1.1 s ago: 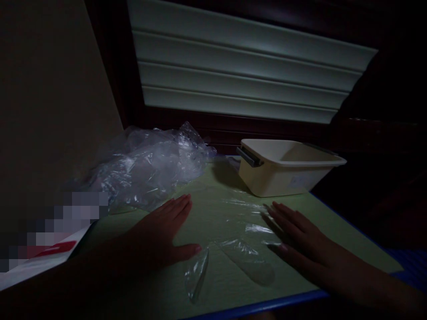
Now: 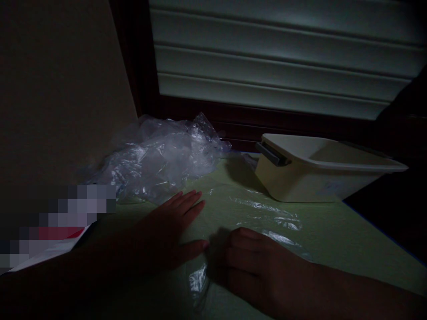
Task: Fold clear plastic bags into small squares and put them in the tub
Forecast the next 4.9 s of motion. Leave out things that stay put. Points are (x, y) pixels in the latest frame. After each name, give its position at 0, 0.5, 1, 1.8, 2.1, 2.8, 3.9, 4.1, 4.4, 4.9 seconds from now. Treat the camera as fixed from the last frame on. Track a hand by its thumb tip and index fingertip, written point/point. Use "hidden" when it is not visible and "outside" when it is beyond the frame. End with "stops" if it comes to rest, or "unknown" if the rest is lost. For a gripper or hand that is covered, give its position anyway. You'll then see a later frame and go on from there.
clear plastic bag: (230, 224) (225, 228) (222, 227) (223, 227) (223, 228) (221, 227) (224, 225) (222, 225) (222, 223) (229, 215)
left hand: (201, 243)/(205, 206) (182, 246)/(205, 240) (200, 235)/(197, 239) (202, 234)/(191, 243) (201, 234)/(194, 240) unknown
right hand: (218, 280)/(215, 285) (228, 244)/(228, 260) (227, 229)/(230, 235) (228, 228)/(230, 237) (234, 224)/(227, 214) (235, 239)/(229, 242) (236, 236)/(234, 237) (238, 233)/(229, 227) (230, 265)/(218, 251) (225, 287)/(206, 229)

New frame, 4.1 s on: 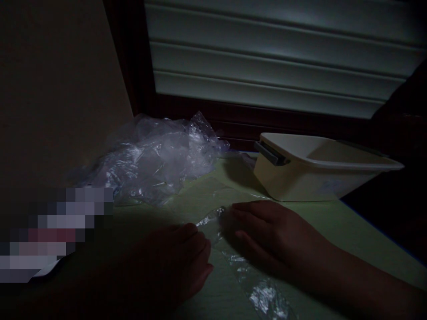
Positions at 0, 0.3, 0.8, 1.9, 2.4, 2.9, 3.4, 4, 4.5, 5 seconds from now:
clear plastic bag: (220, 227) (220, 224) (228, 216) (233, 228) (231, 228) (228, 234) (228, 231) (223, 230) (227, 232) (227, 233)
left hand: (204, 257)/(199, 264) (211, 261)/(201, 266) (210, 263)/(204, 263) (207, 257)/(216, 260) (225, 274)/(212, 274) (205, 253)/(207, 271) (211, 248)/(212, 270) (219, 260)/(199, 273) (213, 272)/(202, 268) (222, 271)/(215, 269)
right hand: (237, 234)/(227, 229) (229, 268)/(216, 253) (224, 292)/(204, 231) (252, 313)/(259, 313) (233, 284)/(241, 292) (266, 271)/(233, 255) (242, 279)/(234, 268) (233, 254)/(249, 277) (240, 245)/(239, 244) (238, 244)/(230, 230)

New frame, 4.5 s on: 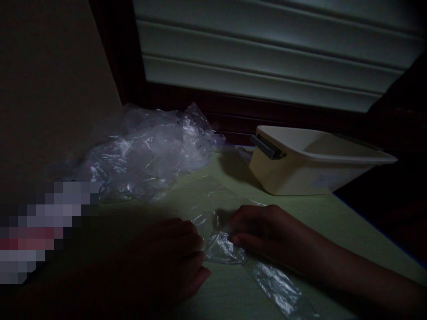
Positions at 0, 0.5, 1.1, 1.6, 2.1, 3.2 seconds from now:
left hand: (206, 268)/(194, 265) (213, 270)/(208, 266) (217, 278)/(204, 277) (217, 276)/(208, 278) (216, 258)/(207, 267) unknown
right hand: (233, 240)/(233, 239) (232, 240)/(223, 225) (228, 251)/(215, 223) (236, 238)/(223, 199) (235, 242)/(234, 254) (227, 247)/(226, 250)

